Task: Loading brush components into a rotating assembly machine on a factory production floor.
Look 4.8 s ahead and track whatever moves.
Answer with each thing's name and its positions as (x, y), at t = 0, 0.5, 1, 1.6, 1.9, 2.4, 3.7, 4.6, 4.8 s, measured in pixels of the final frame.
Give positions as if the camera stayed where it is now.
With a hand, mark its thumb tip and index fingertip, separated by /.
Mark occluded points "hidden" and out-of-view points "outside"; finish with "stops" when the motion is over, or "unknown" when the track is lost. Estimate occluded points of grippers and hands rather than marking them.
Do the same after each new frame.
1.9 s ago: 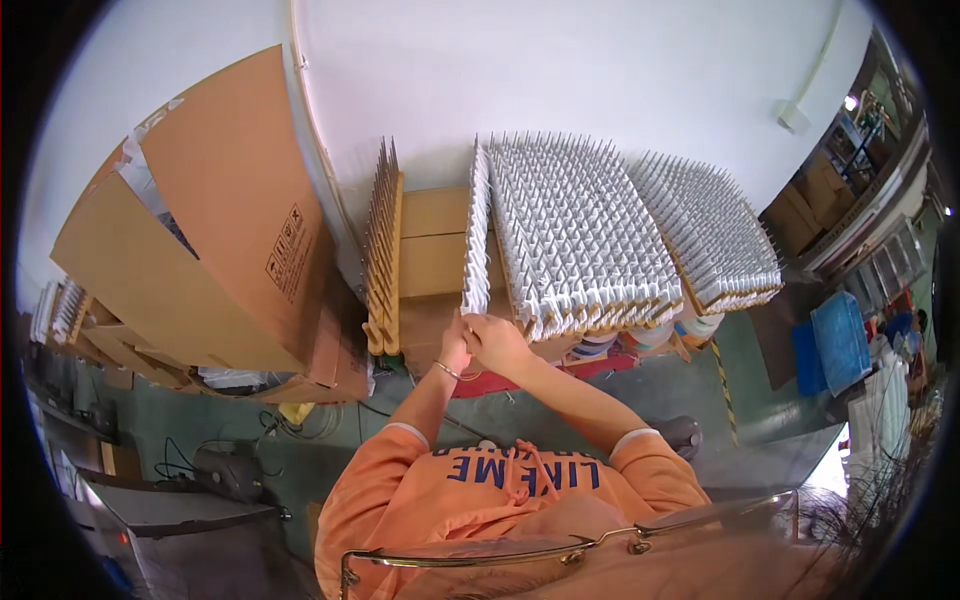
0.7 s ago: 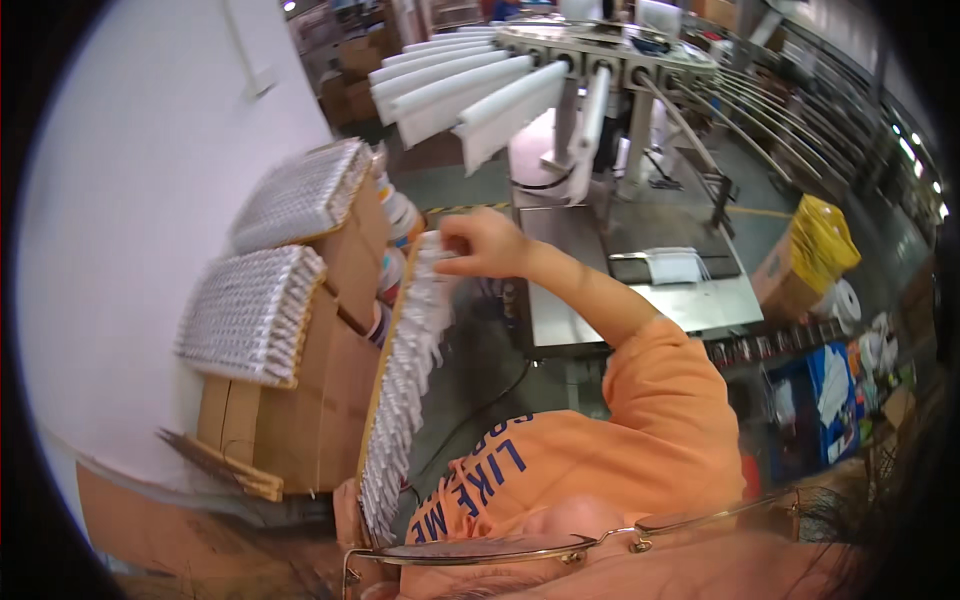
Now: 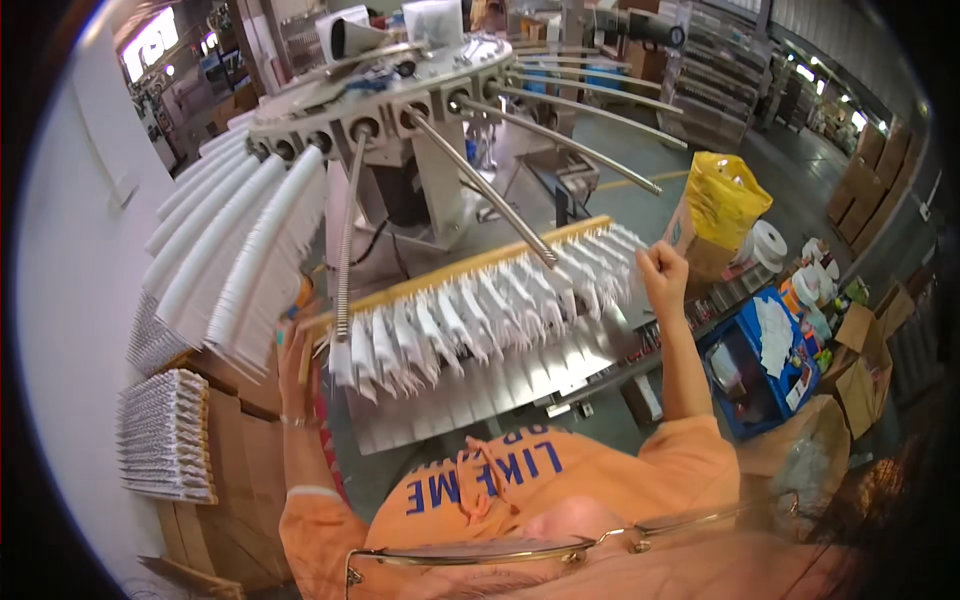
wooden rack with metal pins: (473, 300) (505, 275) (498, 276) (494, 239) (494, 245) (478, 262) (460, 271) (475, 264) (463, 267)
metal transfer rod: (509, 310) (509, 310) (509, 310) (509, 310) (509, 310) (509, 310) (449, 405) (364, 392) (383, 400)
row of white brush components: (506, 330) (506, 330) (506, 330) (506, 330) (506, 330) (506, 330) (501, 441) (387, 374) (413, 411)
left hand: (306, 336)/(306, 319) (314, 307)/(329, 300) (327, 320)/(326, 312) (293, 284)/(298, 276) (289, 277)/(299, 263) (322, 323)/(325, 320) (355, 316)/(358, 307) (383, 304)/(392, 295) (395, 339)/(400, 321)
right hand: (641, 252)/(656, 271) (646, 251)/(662, 267) (651, 245)/(666, 262) (637, 218)/(654, 235) (627, 233)/(646, 247) (647, 265)/(658, 260) (545, 481)/(542, 463) (418, 462)/(408, 453) (465, 494)/(456, 481)

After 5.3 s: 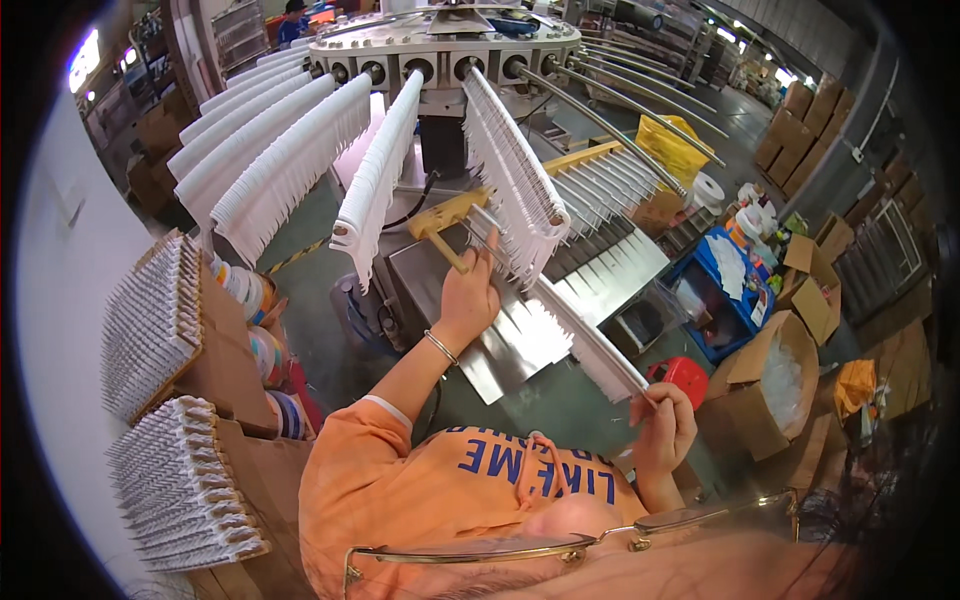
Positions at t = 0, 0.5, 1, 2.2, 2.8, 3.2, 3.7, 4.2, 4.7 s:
metal transfer rod: (578, 322) (586, 326) (589, 325) (683, 375) (751, 293) (672, 180) (611, 133) (607, 129) (623, 142)
row of white brush components: (585, 342) (596, 349) (594, 346) (670, 390) (720, 292) (629, 188) (620, 166) (620, 163) (615, 160)
left hand: (487, 283)/(491, 232) (486, 281)/(492, 229) (484, 282)/(491, 230) (621, 313)/(624, 299) (626, 186)/(664, 152) (565, 323)/(593, 309) (472, 360)/(485, 356) (458, 361)/(468, 360) (465, 363)/(473, 362)
right hand: (669, 401)/(652, 393) (676, 415)/(662, 405) (683, 407)/(665, 398) (762, 419)/(758, 413) (828, 397)/(813, 378) (750, 264)/(742, 244) (761, 224)/(715, 237) (752, 218)/(708, 238) (770, 248)/(723, 260)

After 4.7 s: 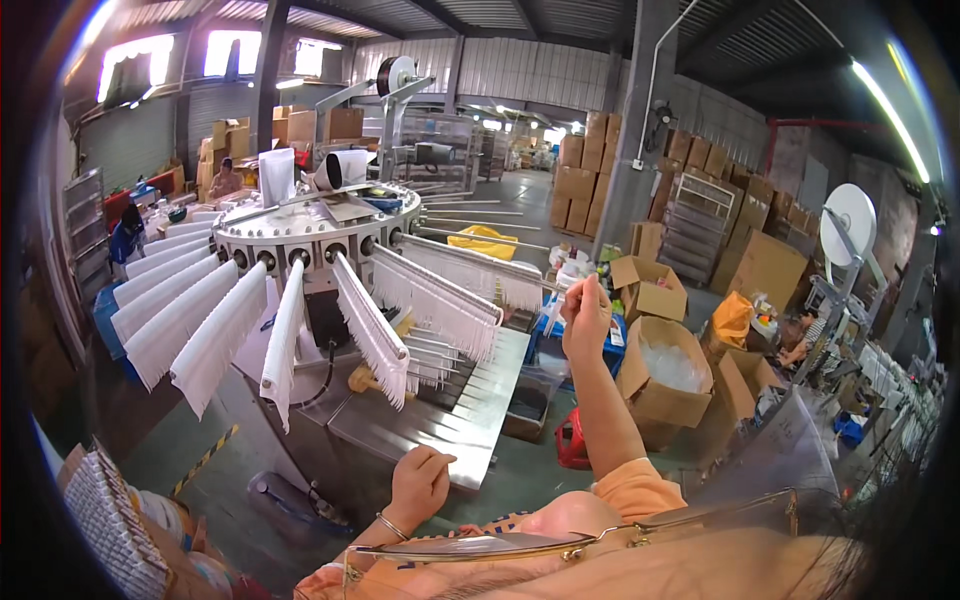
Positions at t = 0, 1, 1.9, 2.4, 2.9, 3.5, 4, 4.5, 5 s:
metal transfer rod: (492, 265) (502, 386) (514, 378) (518, 372) (498, 360) (511, 365) (507, 367) (556, 372) (597, 287)
row of white brush components: (483, 279) (449, 289) stops
row of white brush components: hidden hidden (527, 397) (534, 391) (491, 377) (509, 382) (502, 382) (550, 390) (584, 303)
left hand: (443, 469)/(451, 462) (386, 393)/(379, 381) (364, 386)/(361, 375) (427, 393)/(413, 371) (415, 390)/(399, 352) (407, 395)/(393, 355) (432, 398)/(424, 356) (493, 364)/(485, 340) (533, 272)/(539, 256)
right hand: (596, 278)/(573, 301) (575, 404)/(568, 398) (570, 387)/(566, 382) (588, 386)/(582, 383) (556, 378)/(550, 378) (573, 376)/(566, 377) (581, 377)/(575, 376) (627, 377)/(624, 374) (666, 310)/(655, 310)

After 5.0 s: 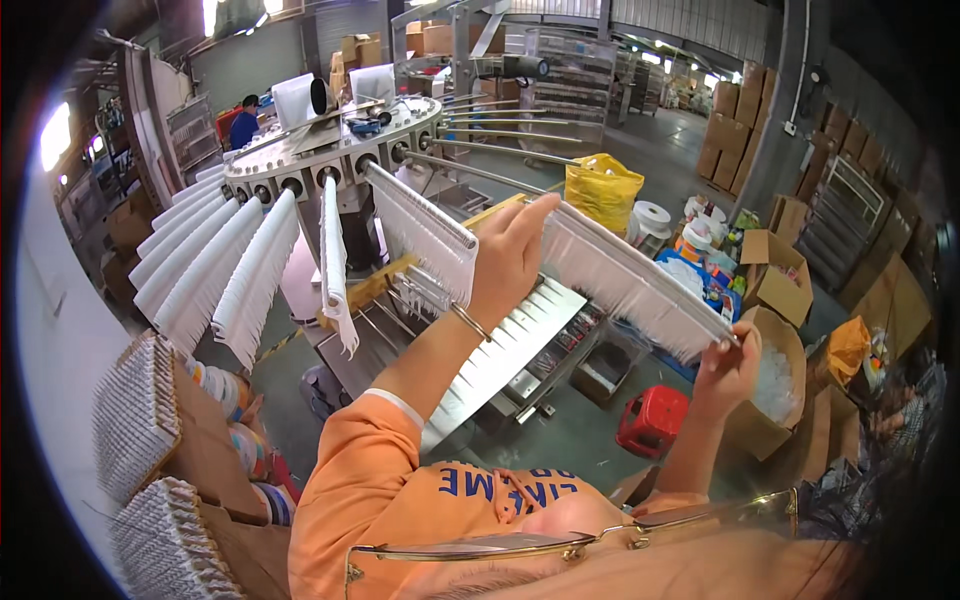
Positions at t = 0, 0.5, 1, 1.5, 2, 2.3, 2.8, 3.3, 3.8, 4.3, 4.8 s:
metal transfer rod: (645, 270) (548, 191) (492, 175) (485, 176) (469, 191) (470, 195) (461, 203) (605, 305) (544, 364) (498, 341) (499, 334)
row of white brush components: (633, 285) (527, 211) (495, 198) (485, 197) (468, 211) (463, 219) (428, 222) (427, 231) stops
left hand: (540, 225)/(550, 203) (514, 317)/(522, 291) (432, 406)/(435, 401) (424, 411)/(428, 406) (427, 415)/(430, 411) (412, 420)/(415, 416) (395, 429)/(399, 426) (397, 420)/(401, 416) (404, 346)/(402, 329) (403, 306)/(407, 298) (429, 330)/(435, 324)
right hand: (750, 339)/(735, 331) (637, 221)/(623, 210) (621, 191)/(596, 214) (601, 189)/(583, 221) (596, 211)/(575, 245) (598, 224)/(567, 255) (597, 249)/(565, 277) (726, 379)/(687, 384) (647, 422)/(628, 420) (557, 377)/(554, 365) (577, 382)/(574, 375)

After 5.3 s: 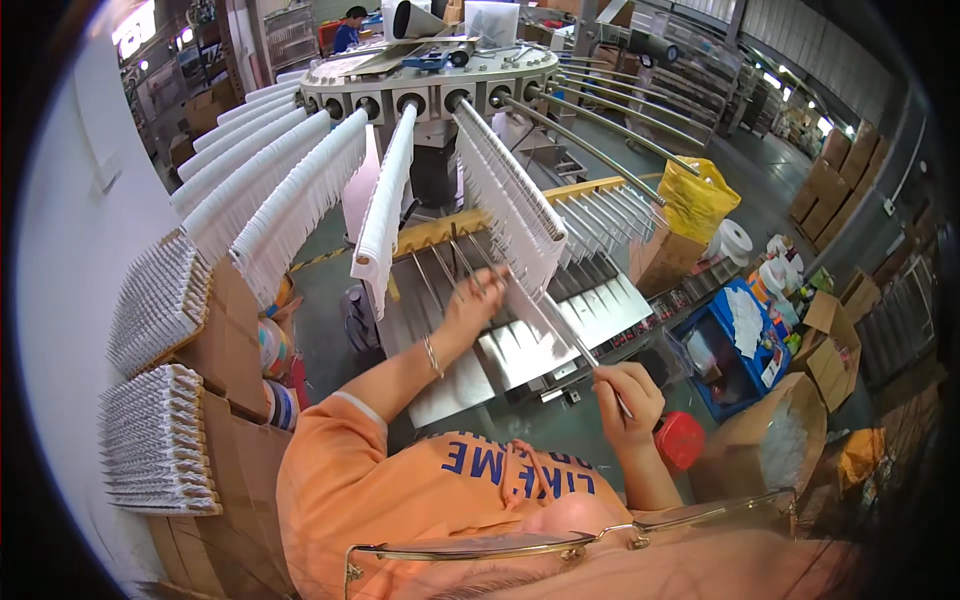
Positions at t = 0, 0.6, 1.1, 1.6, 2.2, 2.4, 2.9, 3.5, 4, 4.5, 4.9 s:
metal transfer rod: (567, 330) (563, 295) (618, 345) (608, 361) (651, 384) (670, 394) (747, 313) (608, 157) (592, 152) (603, 154) (739, 306)
row of white brush components: (537, 315) (549, 296) (614, 359) (588, 358) (640, 396) (662, 410) (734, 330) (597, 184) (587, 179) stops
left hand: (498, 287)/(506, 277) (487, 263)/(486, 246) (533, 335)/(554, 288) (660, 417)/(672, 406) (598, 300)/(607, 293) (602, 314)/(616, 309) (641, 212)/(668, 193) (531, 351)/(548, 350) (472, 383)/(480, 383) (471, 373)/(477, 376) (473, 353)/(481, 350)
right hand: (609, 382)/(606, 375) (594, 338)/(589, 329) (693, 416)/(689, 408) (689, 434)/(690, 419) (712, 453)/(716, 439) (739, 456)/(740, 442) (809, 416)/(801, 410) (718, 223)/(698, 215) (727, 218)/(689, 238) (734, 230)/(693, 249) (807, 404)/(789, 403)

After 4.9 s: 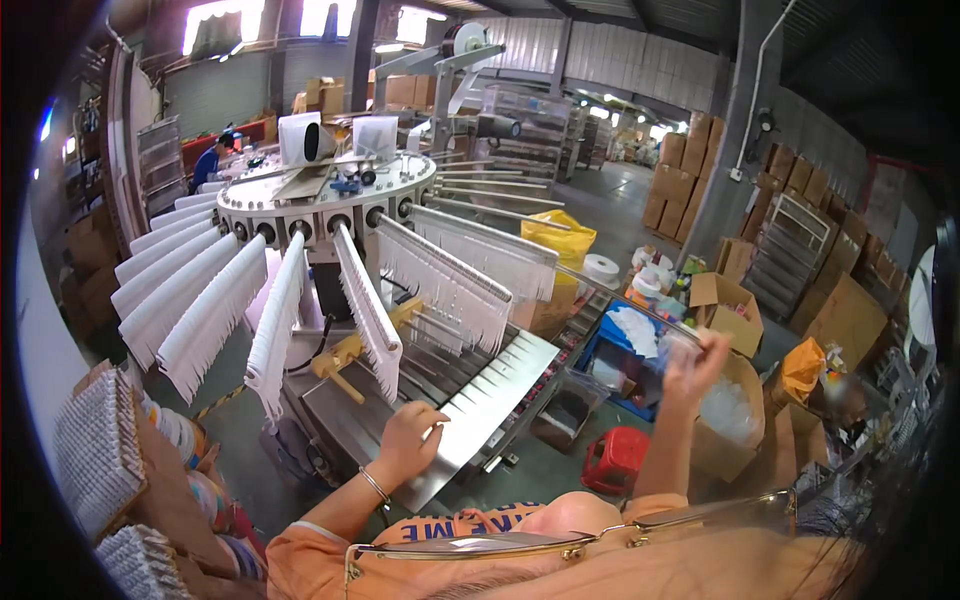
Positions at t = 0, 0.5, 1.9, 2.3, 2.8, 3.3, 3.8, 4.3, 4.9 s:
metal transfer rod: (630, 306) (520, 362) (538, 350) (538, 354) (534, 360) (551, 354) (517, 330) (576, 362) (631, 267)
row of white brush components: hidden hidden (559, 369) (526, 355) (542, 374) (543, 361) (506, 338) (574, 374) (625, 279)
left hand: (437, 426)/(443, 421) (412, 346)/(402, 341) (409, 336)/(415, 326) (417, 314)/(419, 319) (417, 315)/(417, 318) (414, 315)/(417, 316) (428, 319)/(431, 314) (507, 336)/(512, 328) (555, 243)/(567, 223)
right hand: (714, 340)/(701, 349) (586, 400)/(579, 396) (606, 382)/(600, 378) (594, 384)/(585, 382) (607, 401)/(598, 398) (607, 379)/(599, 378) (557, 355)/(547, 352) (650, 368)/(646, 363) (701, 296)/(688, 293)

